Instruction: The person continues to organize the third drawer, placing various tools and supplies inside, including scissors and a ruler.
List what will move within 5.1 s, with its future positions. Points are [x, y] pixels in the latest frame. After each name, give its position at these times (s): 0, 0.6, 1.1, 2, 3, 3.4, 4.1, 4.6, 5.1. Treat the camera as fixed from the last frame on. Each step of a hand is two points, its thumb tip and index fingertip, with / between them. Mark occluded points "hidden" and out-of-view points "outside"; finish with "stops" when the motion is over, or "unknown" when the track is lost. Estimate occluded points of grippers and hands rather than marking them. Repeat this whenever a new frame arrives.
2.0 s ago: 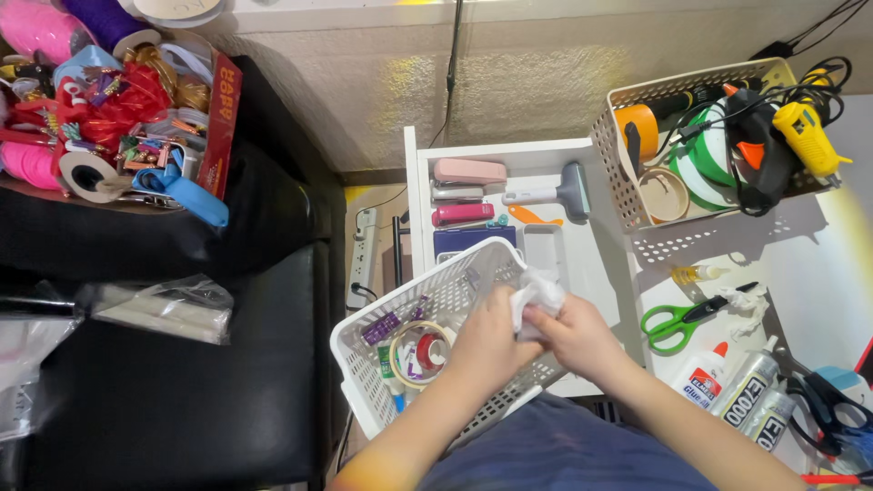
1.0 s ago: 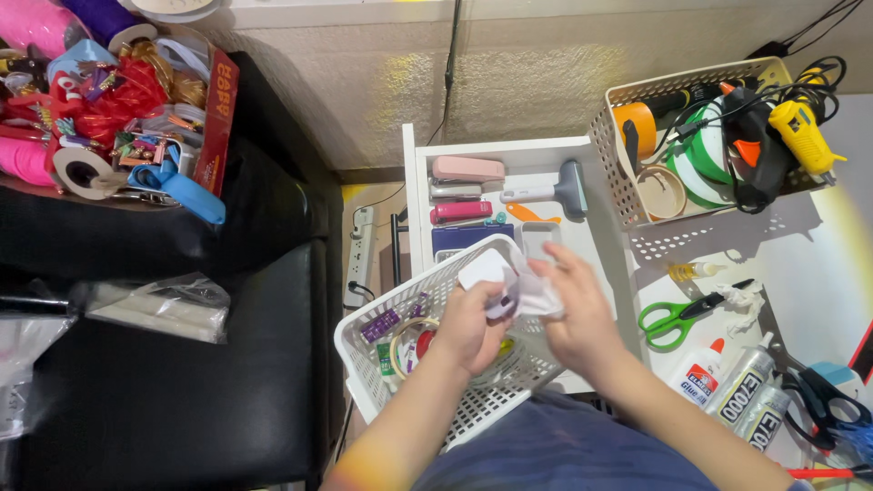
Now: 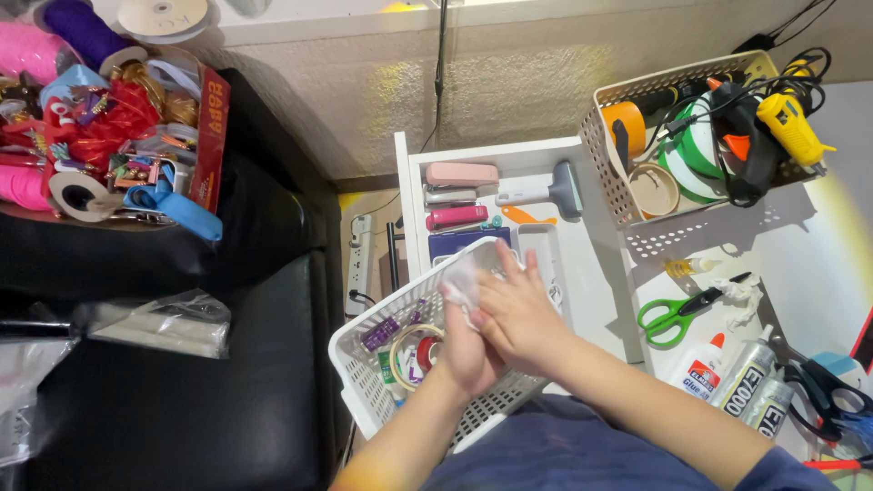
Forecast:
white cleaning wipe: [464, 282] [508, 280] [569, 259] [532, 314] [521, 332] [551, 275] [535, 306] [542, 309] [606, 302]
small white boxy paper punch: [472, 314] [515, 318] [499, 301] [515, 338] [507, 345] [533, 326] [527, 335] [535, 343] [500, 291]
left hand: [451, 275]/[511, 266] [547, 339]/[544, 327] [478, 277]/[526, 279] [501, 292]/[532, 321] [473, 290]/[549, 331] [513, 292]/[560, 323] [533, 335]/[544, 288] [524, 308]/[534, 315] [486, 278]/[484, 268]
right hand: [473, 312]/[460, 289] [510, 267]/[519, 297] [573, 315]/[566, 250] [531, 316]/[524, 314] [523, 338]/[523, 313] [556, 275]/[543, 281] [529, 328]/[545, 298] [543, 307]/[545, 313] [571, 285]/[559, 293]

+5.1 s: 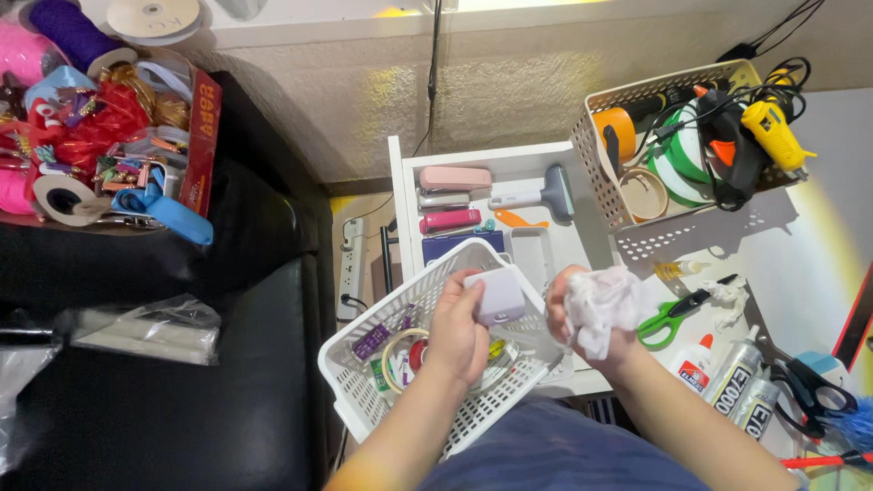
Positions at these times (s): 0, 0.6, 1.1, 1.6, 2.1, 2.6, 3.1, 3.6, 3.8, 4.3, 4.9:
white cleaning wipe: [600, 306] [539, 306] [575, 291] [549, 311] [544, 353] [531, 321] [545, 319] [539, 309] [539, 298] [576, 283] [575, 247]
small white boxy paper punch: [496, 295] [520, 315] [531, 304] [516, 299] [510, 320] [520, 337] [531, 352] [528, 350] [528, 341] [516, 315] [548, 240]
left hand: [482, 282]/[481, 271] [528, 329]/[533, 327] [533, 311]/[535, 329] [525, 304]/[531, 303] [493, 294]/[521, 286] [502, 289]/[524, 320] [543, 317]/[537, 331] [533, 309]/[522, 334] [519, 297]/[521, 327] [465, 287]/[509, 311] [542, 329]/[528, 328]
right hand: [567, 289]/[555, 296] [533, 291]/[535, 303] [546, 287]/[535, 284] [544, 295]/[546, 306] [543, 338]/[541, 330] [534, 306]/[535, 319] [538, 309]/[536, 323] [533, 306]/[527, 318] [540, 296]/[513, 306] [575, 289]/[567, 285] [574, 242]/[566, 243]

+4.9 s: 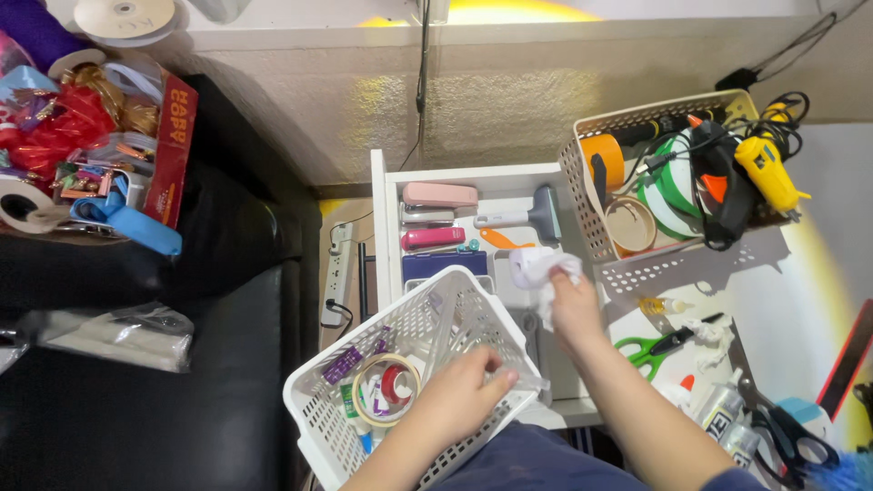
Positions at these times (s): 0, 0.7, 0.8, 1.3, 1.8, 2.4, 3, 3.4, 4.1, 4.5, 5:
white cleaning wipe: [557, 277] [505, 237] [505, 238] [508, 272] [530, 320] [521, 329] [510, 324] [507, 325] [516, 330] [518, 344] [474, 344]
bunch of clear glue sticks: [442, 331] [442, 331] [442, 331] [442, 331] [450, 349] [472, 349] [359, 334] [385, 346] stops
left hand: [511, 372]/[498, 366] [491, 366]/[474, 359] [487, 366]/[471, 357] [435, 345]/[424, 340] [442, 345]/[425, 328] [484, 388]/[458, 326] [404, 355]/[330, 330] [437, 383]/[438, 389] [458, 381]/[458, 375] [455, 381]/[468, 385] [466, 385]/[469, 399]
right hand: [555, 272]/[547, 271] [537, 252]/[526, 242] [537, 249]/[529, 242] [514, 267]/[505, 248] [526, 322]/[515, 310] [507, 339]/[498, 326] [506, 345]/[495, 324] [508, 350]/[495, 328] [514, 350]/[503, 326] [563, 340]/[515, 311] [474, 332]/[495, 355]

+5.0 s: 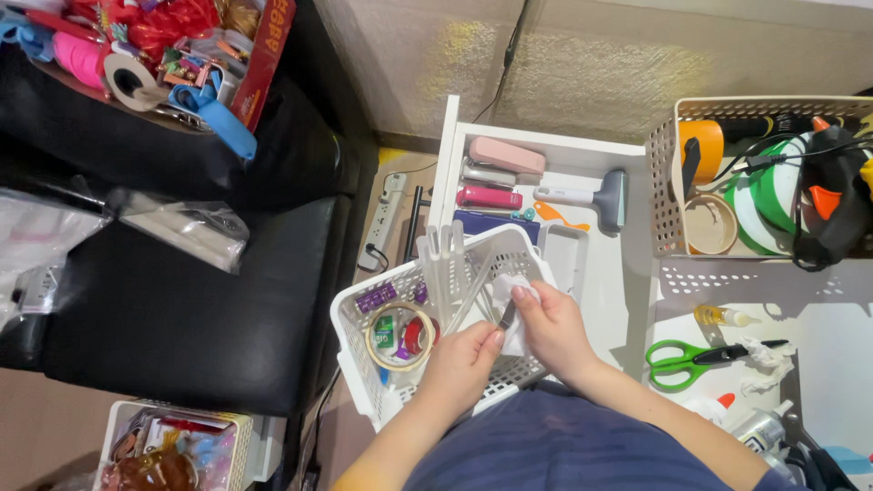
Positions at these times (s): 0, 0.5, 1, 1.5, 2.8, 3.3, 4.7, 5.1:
white cleaning wipe: [516, 300] [582, 269] [513, 300] [568, 308] [515, 300] [520, 266] [606, 341] [570, 330]
metal craft spatula with white handle: [502, 325] [504, 329] [490, 333] [482, 349] [486, 326] [496, 324] [596, 298] [560, 290]
left hand: [498, 336]/[497, 351] [495, 341]/[500, 354] [493, 329]/[478, 354] [480, 351]/[468, 377] [501, 336]/[496, 326] [502, 336]/[499, 322] [484, 349]/[476, 320] [465, 329]/[474, 318]
right hand: [518, 288]/[534, 316] [596, 245]/[595, 270] [523, 303]/[516, 310] [589, 310]/[591, 314] [511, 320]/[505, 303] [508, 273]/[509, 273] [604, 336]/[593, 345] [558, 341]/[564, 346]

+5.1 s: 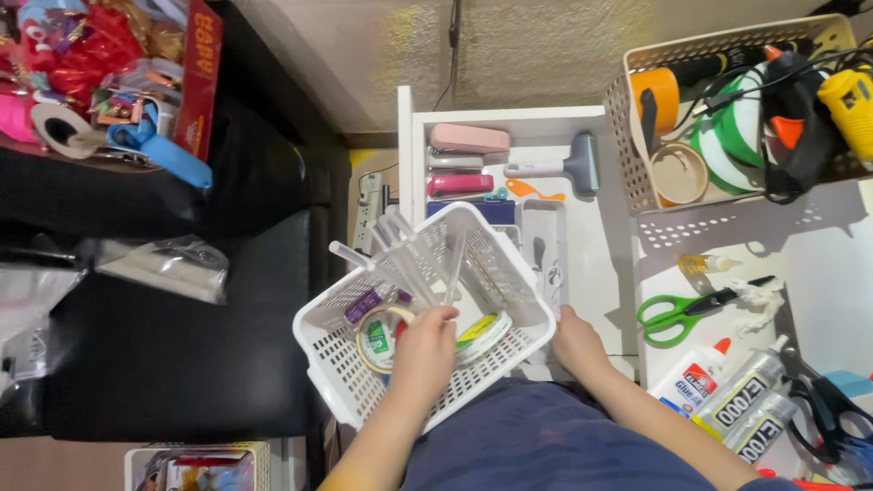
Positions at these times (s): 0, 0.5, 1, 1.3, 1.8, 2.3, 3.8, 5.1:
white cleaning wipe: [558, 306] [546, 297] [551, 294] [596, 292] [534, 314] [541, 306] [567, 254] [541, 268]
white perforated plastic basket: [424, 318] [418, 321] [417, 325] [409, 332] stops
white pen-shaped craft tool: hidden hidden hidden hidden [514, 303] [531, 282] [571, 250] [535, 256]
left hand: [449, 325]/[457, 312] [469, 342]/[469, 337] [481, 304]/[477, 311] [480, 301]/[479, 305] [522, 287]/[525, 280] [533, 260]/[548, 267] [545, 273]/[556, 334] [525, 261]/[507, 214]
right hand: [547, 319]/[555, 322] [530, 316]/[534, 298] [543, 312]/[535, 299] [612, 271]/[578, 265] [520, 329]/[516, 307] [523, 309]/[510, 324] [561, 253]/[546, 281] [540, 263]/[517, 255]

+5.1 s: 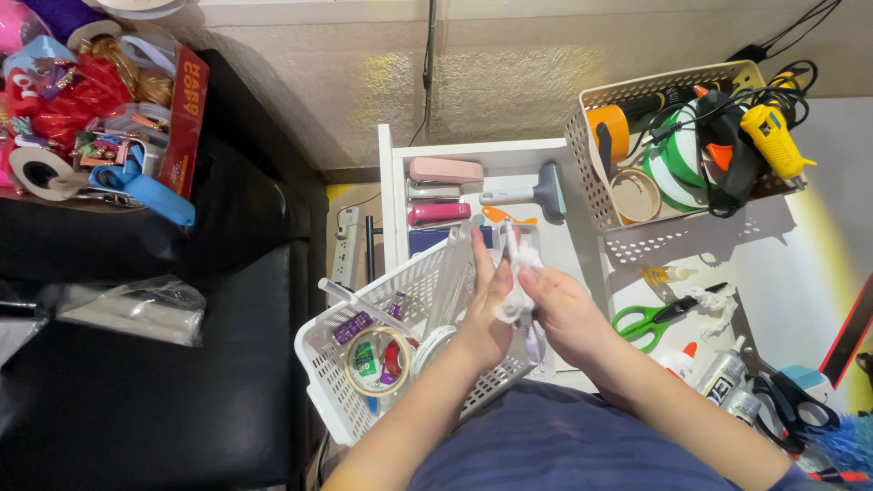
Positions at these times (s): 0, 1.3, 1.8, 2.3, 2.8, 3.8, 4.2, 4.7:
white cleaning wipe: [521, 284] [528, 322] [498, 384] [509, 362] [505, 368] [491, 345] [483, 362] [512, 365]
white pen-shaped craft tool: [514, 273] [467, 328] [476, 332] [488, 326] [484, 327] [470, 316] [464, 322] [496, 331]
left hand: [506, 277]/[487, 236] [419, 244]/[446, 279] [447, 246]/[469, 282] [463, 256]/[486, 293] [454, 255]/[482, 291] [430, 252]/[459, 289] [422, 243]/[450, 276] [479, 257]/[489, 287]
right hand: [520, 279]/[498, 274] [534, 353]/[515, 310] [490, 374]/[495, 394] [496, 341]/[494, 358] [491, 353]/[500, 367] [484, 324]/[465, 336] [484, 357]/[472, 353] [500, 330]/[495, 352]

